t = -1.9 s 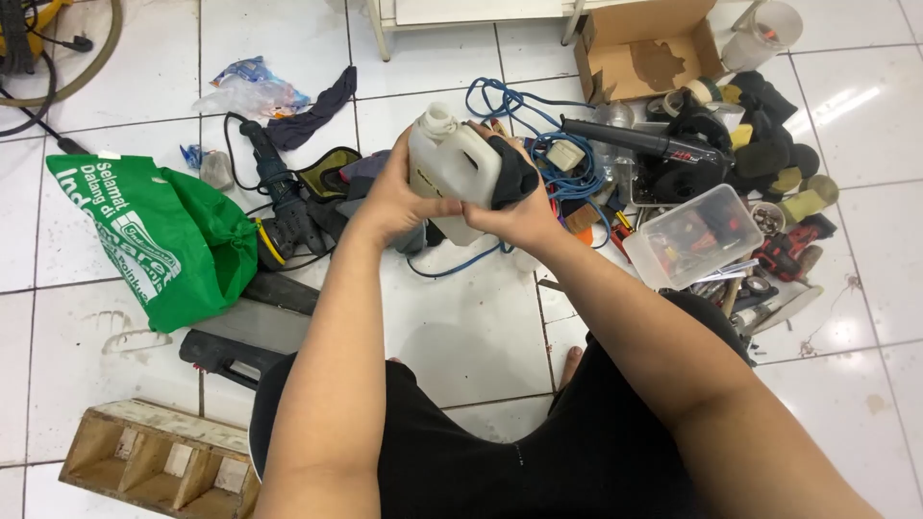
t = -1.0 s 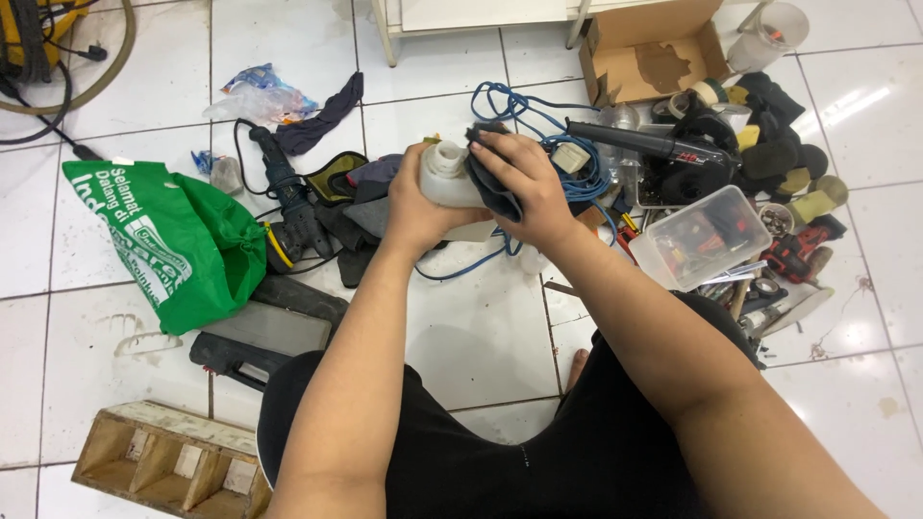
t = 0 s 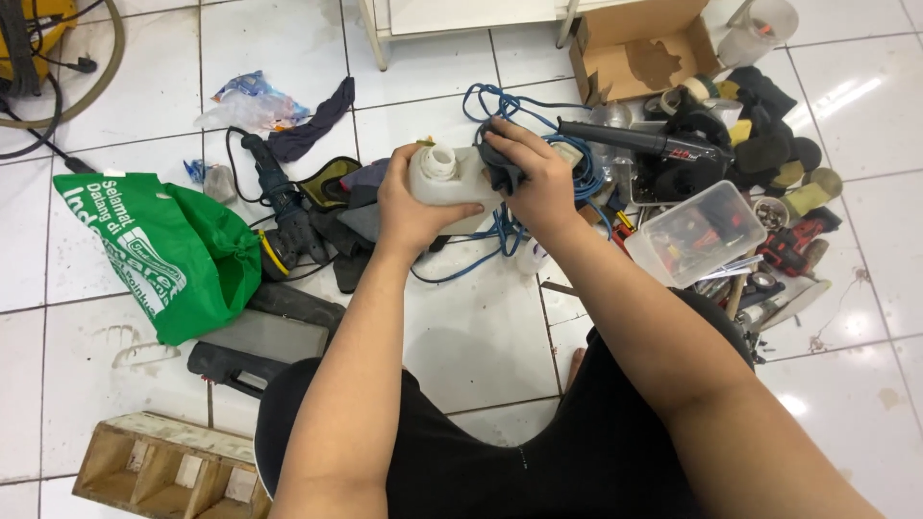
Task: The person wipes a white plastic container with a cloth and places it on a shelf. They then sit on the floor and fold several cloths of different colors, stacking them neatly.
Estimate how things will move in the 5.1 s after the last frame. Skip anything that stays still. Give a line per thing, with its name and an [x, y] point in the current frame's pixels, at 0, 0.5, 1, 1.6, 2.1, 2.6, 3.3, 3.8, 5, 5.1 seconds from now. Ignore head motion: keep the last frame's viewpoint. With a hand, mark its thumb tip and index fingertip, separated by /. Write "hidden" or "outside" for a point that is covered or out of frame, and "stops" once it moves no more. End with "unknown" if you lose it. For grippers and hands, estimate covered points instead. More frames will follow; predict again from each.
white plastic jerry can: [454, 185] [454, 179] [442, 184] [425, 163] [444, 167] [428, 159] [448, 170] stops
dark wiping cloth: [499, 159] [517, 154] [483, 184] [462, 179] [487, 165] [492, 204] [499, 222] [506, 210] [496, 202] [497, 207]
left hand: [482, 206]/[428, 150] [478, 207]/[424, 148] [480, 211]/[435, 155] [452, 173]/[400, 142] [465, 186]/[412, 146] [451, 169]/[387, 143] [478, 191]/[419, 150] [481, 197]/[425, 153] stops
right hand: [488, 164]/[484, 134] [491, 150]/[486, 119] [460, 200]/[448, 172] [472, 201]/[456, 146] [457, 176]/[470, 136] [512, 144]/[515, 129] [476, 191]/[476, 148] [484, 202]/[491, 153] [463, 205]/[470, 154] [466, 198]/[464, 152]

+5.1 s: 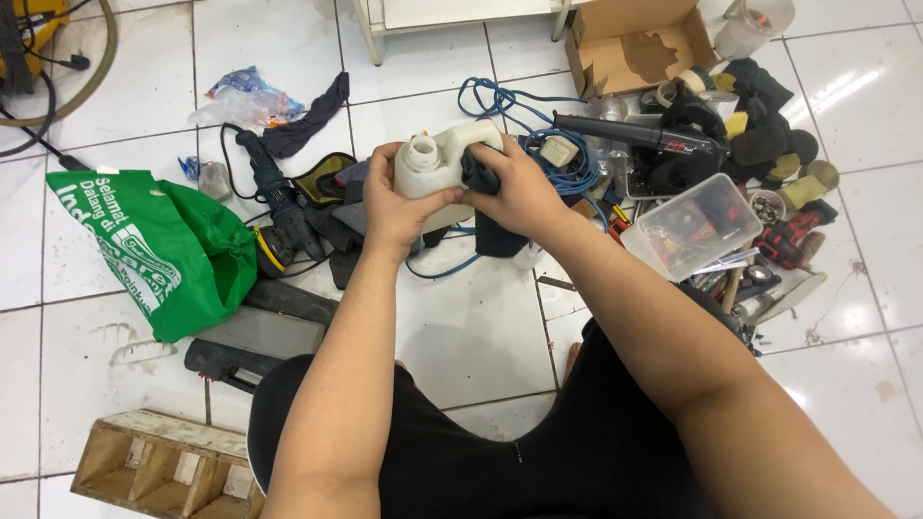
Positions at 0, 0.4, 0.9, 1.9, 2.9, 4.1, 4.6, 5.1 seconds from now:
white plastic jerry can: [443, 167] [431, 157] [399, 168] [366, 192] [476, 188] outside hidden hidden
dark wiping cloth: [492, 202] [482, 186] [468, 216] [401, 300] stops
left hand: [468, 192]/[414, 146] [453, 176]/[397, 142] [415, 177]/[361, 163] [369, 211]/[318, 176] [482, 223]/[449, 174] outside unknown
right hand: [459, 192]/[456, 145] [477, 172]/[459, 143] [460, 208]/[481, 197] [422, 179]/[408, 156] [473, 214]/[494, 152] outside unknown

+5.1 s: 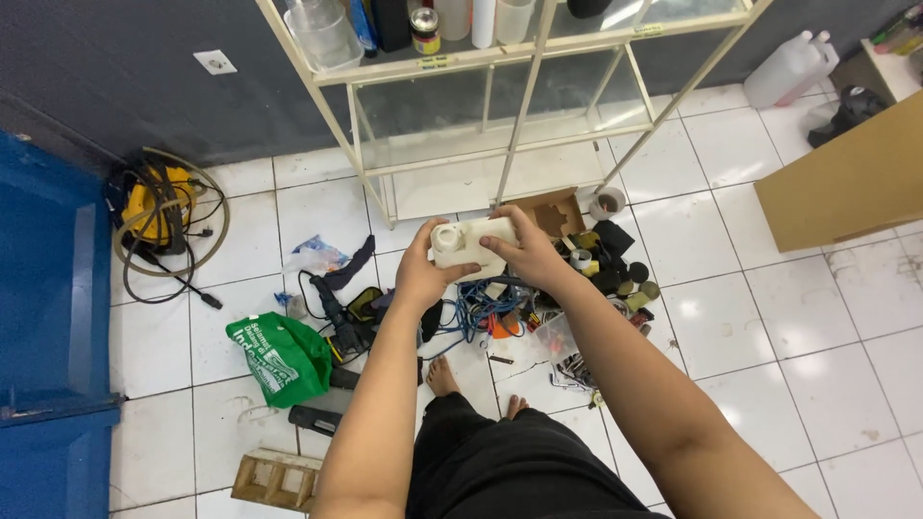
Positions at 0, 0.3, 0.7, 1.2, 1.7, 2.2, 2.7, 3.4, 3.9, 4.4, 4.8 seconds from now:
white plastic jerry can: [472, 247] [450, 216] [444, 182] [447, 150] [420, 111] [399, 91] [408, 94] [409, 77] [383, 74] [341, 43] [330, 10]
clear plastic tub with measuring cup: [325, 35] [325, 35] [325, 35] [325, 35] [325, 35] [325, 35] [330, 40] [335, 63] [313, 78] [278, 109] [285, 108]
left hand: [481, 267]/[446, 223] [454, 231]/[422, 186] [450, 196]/[414, 152] [459, 153]/[411, 116] [397, 129]/[379, 90] [342, 72]/[343, 103] [333, 73]/[341, 91] [337, 106]/[337, 114] [312, 122]/[311, 126] [286, 157]/[281, 158] [294, 156]/[288, 156]
right hand: [482, 238]/[492, 220] [455, 204]/[467, 186] [449, 167]/[462, 149] [457, 126]/[465, 118] [421, 78]/[433, 73] [395, 56]/[412, 52] [404, 62]/[422, 63] [408, 45]/[427, 49] [380, 46]/[401, 52] [337, 29]/[356, 28] [314, 24]/[337, 14]

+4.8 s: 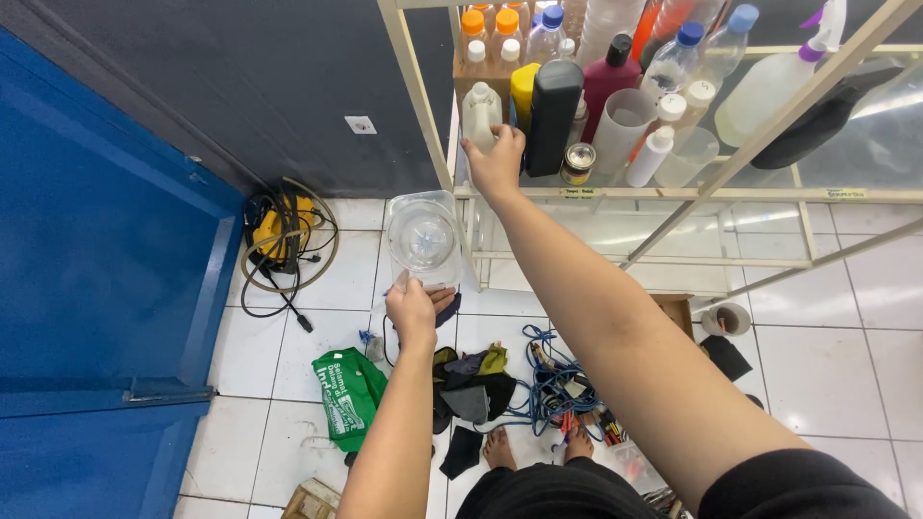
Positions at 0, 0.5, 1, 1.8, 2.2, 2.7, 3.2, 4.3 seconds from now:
clear plastic tub with measuring cup: [424, 239] [450, 214] [516, 214] [575, 237] [598, 216] [615, 203] [618, 193] [619, 180]
left hand: [421, 284]/[413, 271] [441, 259]/[430, 251] [503, 256]/[499, 246] [545, 261]/[535, 240] [564, 252]/[547, 229] [578, 239]/[558, 219] [581, 232]/[563, 212] [583, 222]/[564, 201]
right hand: [466, 142]/[490, 132] [470, 147]/[505, 131] [539, 215]/[545, 209] [611, 247]/[607, 237] [632, 222]/[621, 216] [664, 190]/[663, 183] [658, 184]/[685, 152] [656, 142]/[672, 128]

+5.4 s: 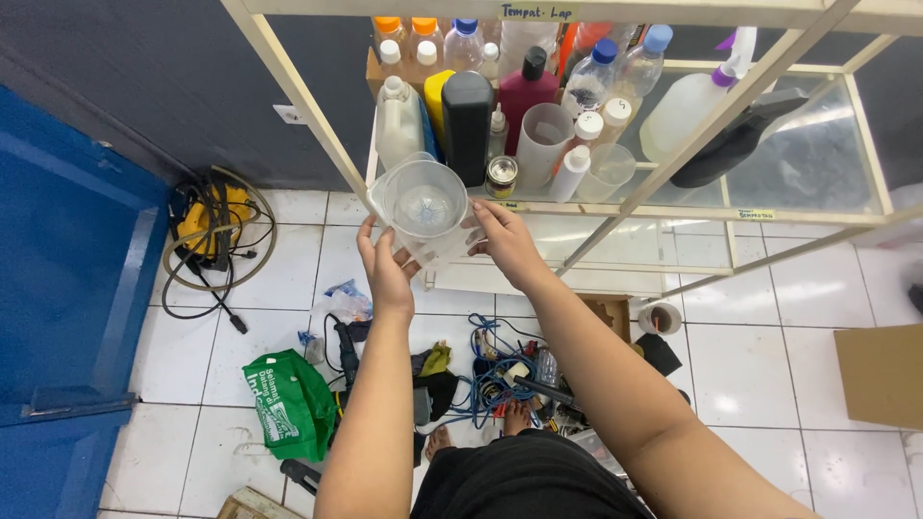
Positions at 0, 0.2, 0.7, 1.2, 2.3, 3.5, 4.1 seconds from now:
clear plastic tub with measuring cup: [424, 209] [419, 197] [413, 181] [406, 146] [399, 25] outside outside
left hand: [389, 231]/[375, 218] [384, 220]/[367, 196] [389, 220]/[380, 198] [371, 186]/[373, 168] [386, 225]/[366, 201] [386, 232]/[370, 212] [382, 238]/[367, 220]
right hand: [476, 205]/[464, 201] [469, 196]/[458, 190] [439, 226]/[467, 183] [437, 196]/[440, 189] [417, 52]/[420, 50] [429, 47]/[432, 48] [431, 50]/[440, 52]

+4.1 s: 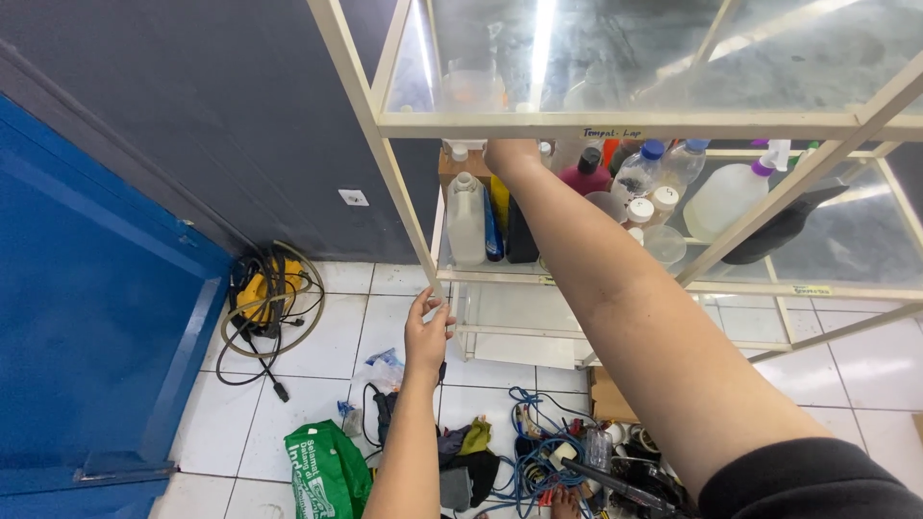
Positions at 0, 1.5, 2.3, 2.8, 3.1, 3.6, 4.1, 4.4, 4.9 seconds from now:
clear plastic tub with measuring cup: [473, 107] [479, 133] hidden hidden hidden hidden hidden hidden hidden
left hand: [446, 307]/[430, 290] [526, 354]/[517, 328] [460, 461]/[455, 428] outside/[443, 504] outside/[456, 505] [475, 504]/[471, 481] [463, 489]/[460, 472] [469, 473]/[468, 458] [478, 477]/[477, 462]
right hand: [490, 145]/[497, 146] [628, 351]/[630, 332] [552, 479]/[557, 457] outside/[561, 518] outside [555, 499]/[556, 486] [531, 479]/[529, 472] [526, 466]/[525, 461] [512, 479]/[513, 469]

